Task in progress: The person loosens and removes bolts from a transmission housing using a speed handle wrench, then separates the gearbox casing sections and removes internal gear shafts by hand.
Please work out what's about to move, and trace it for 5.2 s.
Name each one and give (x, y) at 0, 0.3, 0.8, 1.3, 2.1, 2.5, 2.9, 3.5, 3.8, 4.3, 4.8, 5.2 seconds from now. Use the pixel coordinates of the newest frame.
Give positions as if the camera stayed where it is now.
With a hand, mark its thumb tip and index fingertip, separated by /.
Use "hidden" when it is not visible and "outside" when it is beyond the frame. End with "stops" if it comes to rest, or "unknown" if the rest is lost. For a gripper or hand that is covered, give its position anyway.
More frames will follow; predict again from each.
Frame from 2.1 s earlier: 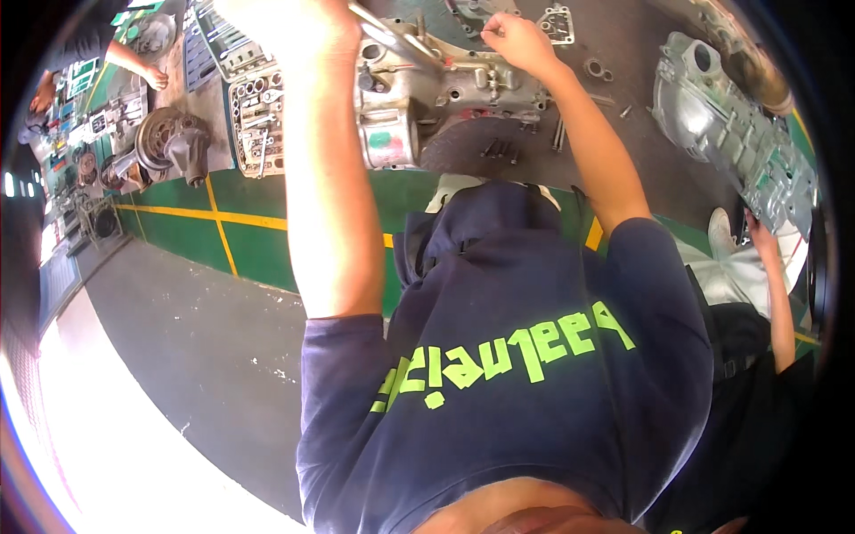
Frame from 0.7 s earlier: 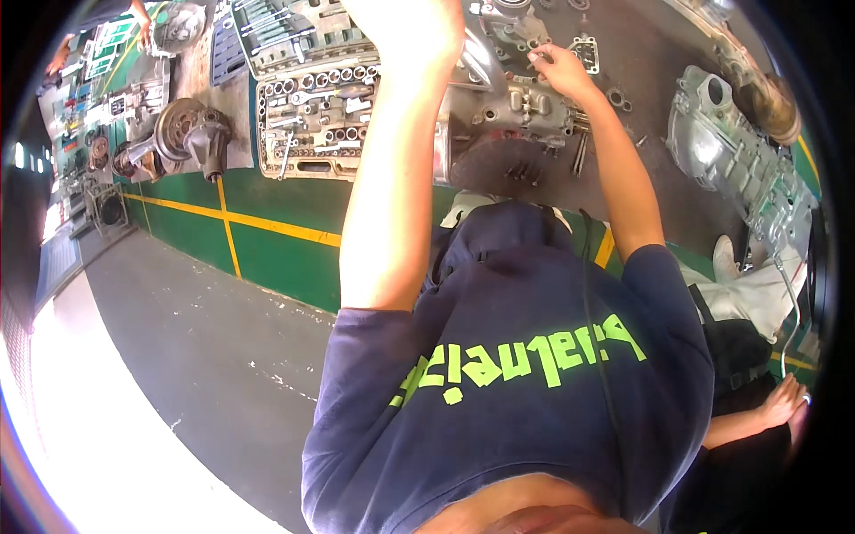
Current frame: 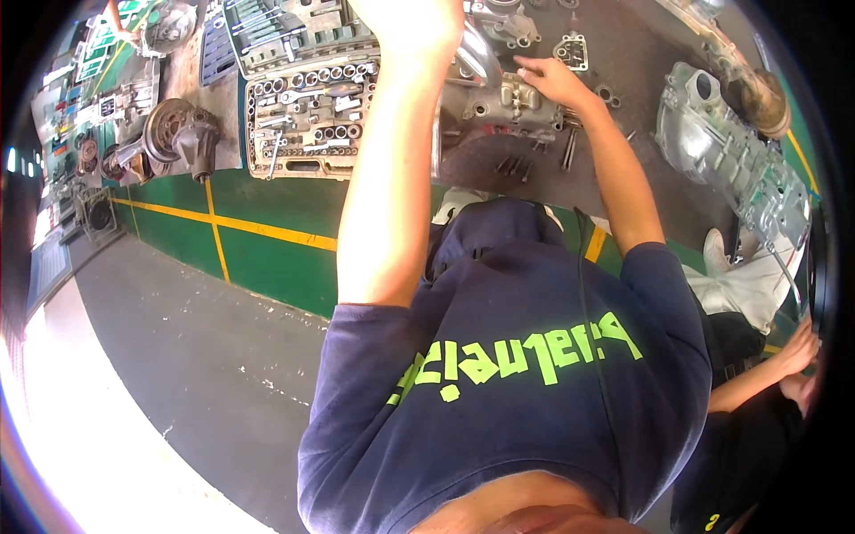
chrome speed handle wrench: (477, 56) (478, 57) (500, 50) (547, 77) (549, 78) (541, 80) (515, 56) (531, 65) (539, 70) (551, 79) (480, 21) (566, 76)
left hand: outside outside outside outside outside/(664, 0) (669, 14)/(684, 50) outside/(637, 5) outside/(630, 13) (667, 2)/(664, 28) outside (620, 11)/(632, 23) (636, 4)/(646, 16)
right hand: (524, 73)/(519, 62) (522, 73)/(524, 70) (564, 31)/(549, 30) (594, 29)/(565, 36) (576, 48)/(559, 72) (533, 68)/(524, 95) outside outside (444, 54)/(453, 59) (519, 89)/(513, 80) outside (531, 69)/(528, 71)

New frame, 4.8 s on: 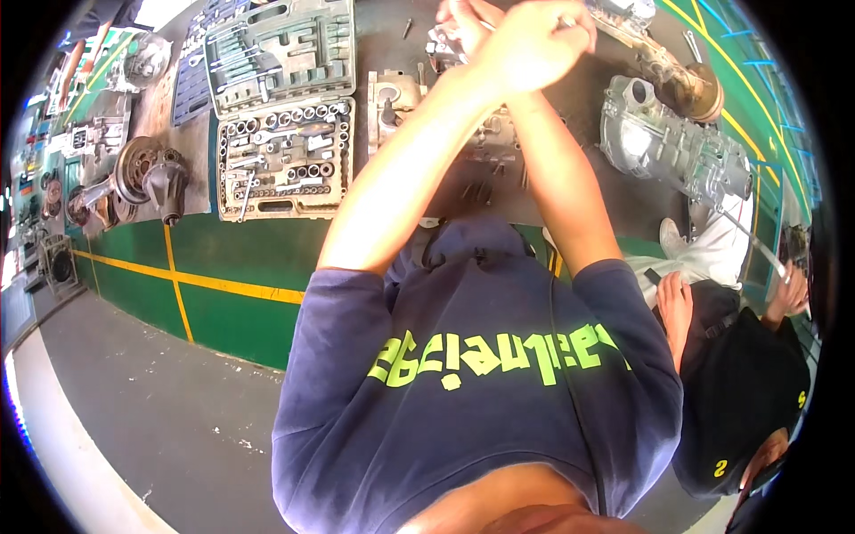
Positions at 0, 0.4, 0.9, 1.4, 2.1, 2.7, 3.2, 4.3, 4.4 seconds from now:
chrome speed handle wrench: (461, 51) (529, 90) hidden hidden (469, 51) (496, 75) (487, 96) (463, 99) (493, 98)
left hand: (570, 33)/(579, 41) (581, 26)/(588, 34) (600, 24)/(589, 43) (597, 23)/(583, 50) (591, 43)/(573, 61) (621, 49)/(605, 55) (606, 62)/(589, 66) (577, 11)/(571, 40) (589, 31)/(580, 57)
right hand: (445, 4)/(441, 24) (499, 89)/(495, 92) (462, 14)/(462, 24) (440, 30)/(438, 34) (465, 37)/(461, 34) (440, 84)/(424, 79) (525, 112)/(522, 97) (500, 80)/(496, 78) (477, 78)/(476, 81)

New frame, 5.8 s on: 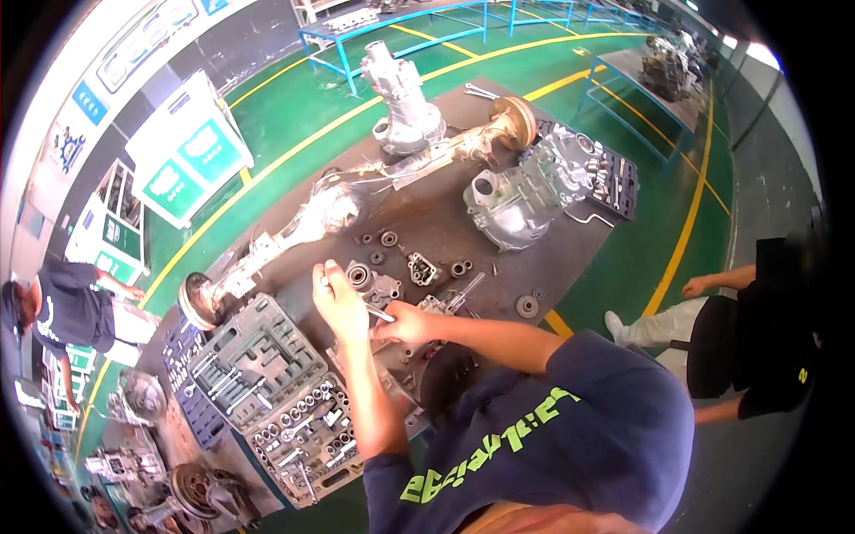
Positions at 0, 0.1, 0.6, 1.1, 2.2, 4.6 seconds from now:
chrome speed handle wrench: (379, 314) (385, 313) (363, 297) hidden hidden hidden
left hand: (330, 263)/(343, 279) (360, 255)/(368, 269) (396, 243)/(399, 245) (389, 250)/(390, 262) (348, 166)/(370, 190) (445, 205)/(449, 204)
right hand: (374, 337)/(390, 342) (368, 338)/(378, 341) (327, 301)/(333, 307) (346, 310)/(348, 296) (349, 298)/(358, 306) (430, 294)/(427, 293)

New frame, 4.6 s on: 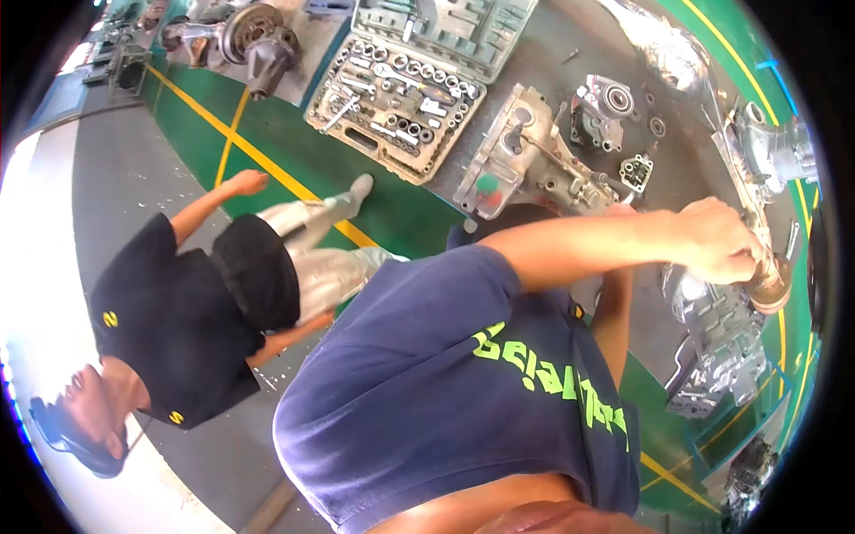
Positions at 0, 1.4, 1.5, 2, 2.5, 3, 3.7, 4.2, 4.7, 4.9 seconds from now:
chrome speed handle wrench: hidden (641, 153) (658, 149) (625, 210) (644, 174) (665, 194) (688, 218) (643, 241) (639, 246) (654, 205)
left hand: (745, 260)/(742, 259) (728, 224)/(716, 250) (725, 224)/(715, 248) (714, 207)/(702, 228) (672, 118)/(675, 142) (705, 279)/(696, 273) (705, 314)/(694, 306) (724, 304)/(706, 304) (726, 307)/(710, 302) (711, 324)/(707, 321)
right hand: (626, 208)/(625, 203) (625, 146)/(626, 129) (649, 140)/(652, 125) (606, 210)/(610, 202) (633, 196)/(635, 190) (659, 180)/(665, 174) (668, 189)/(671, 185) (604, 206)/(608, 206) (614, 224)/(614, 212) (698, 212)/(700, 202)

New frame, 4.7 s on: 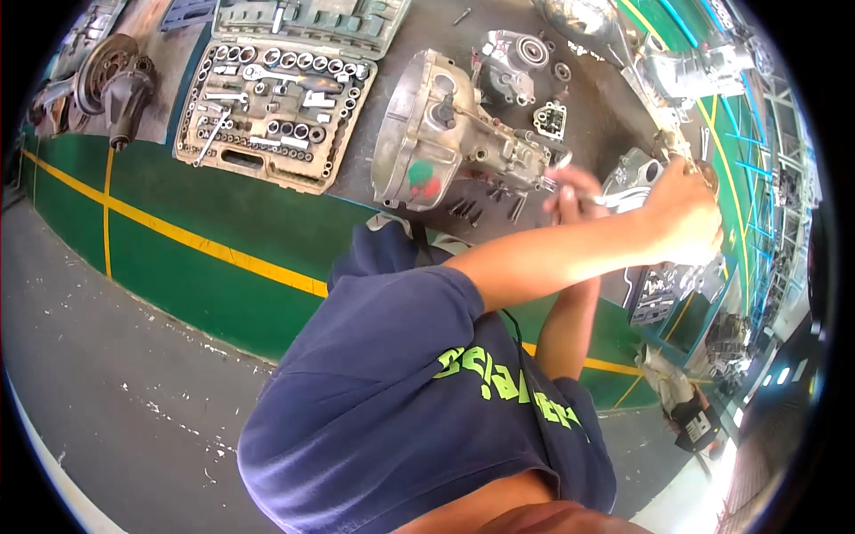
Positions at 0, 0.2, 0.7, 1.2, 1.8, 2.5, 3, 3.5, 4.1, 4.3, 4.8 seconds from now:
chrome speed handle wrench: (608, 199) (607, 152) (599, 149) (577, 135) (581, 159) hidden hidden (552, 246) (545, 243) (550, 247) (593, 217)
left hand: (708, 242)/(690, 239) (697, 259)/(690, 256) (694, 214)/(694, 211) (699, 224)/(700, 217) (728, 197)/(707, 201) (740, 161)/(714, 151) (751, 346)/(714, 323) (676, 333)/(653, 320) (667, 339)/(642, 328) (672, 339)/(648, 330) (664, 299)/(653, 288)
right hand: (574, 181)/(568, 167) (651, 152)/(647, 141) (650, 149)/(635, 159) (629, 83)/(609, 104) (608, 173)/(596, 199) (564, 104)/(555, 116) (650, 240)/(653, 238) (597, 263)/(586, 264) (611, 230)/(596, 239) (610, 229)/(596, 241) (589, 175)/(576, 188)

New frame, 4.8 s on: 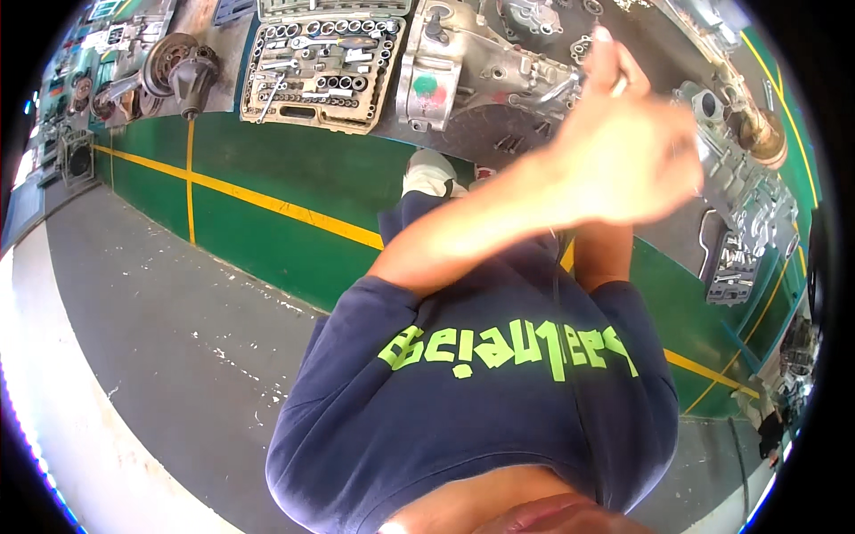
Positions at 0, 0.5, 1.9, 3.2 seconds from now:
chrome speed handle wrench: (574, 83) (560, 43) hidden (497, 121)
left hand: (680, 151)/(665, 145) (655, 128)/(640, 128) (628, 107)/(608, 125) outside/(483, 28)
right hand: (576, 56)/(570, 74) (582, 64)/(582, 52) (464, 106)/(466, 84) (462, 150)/(474, 140)

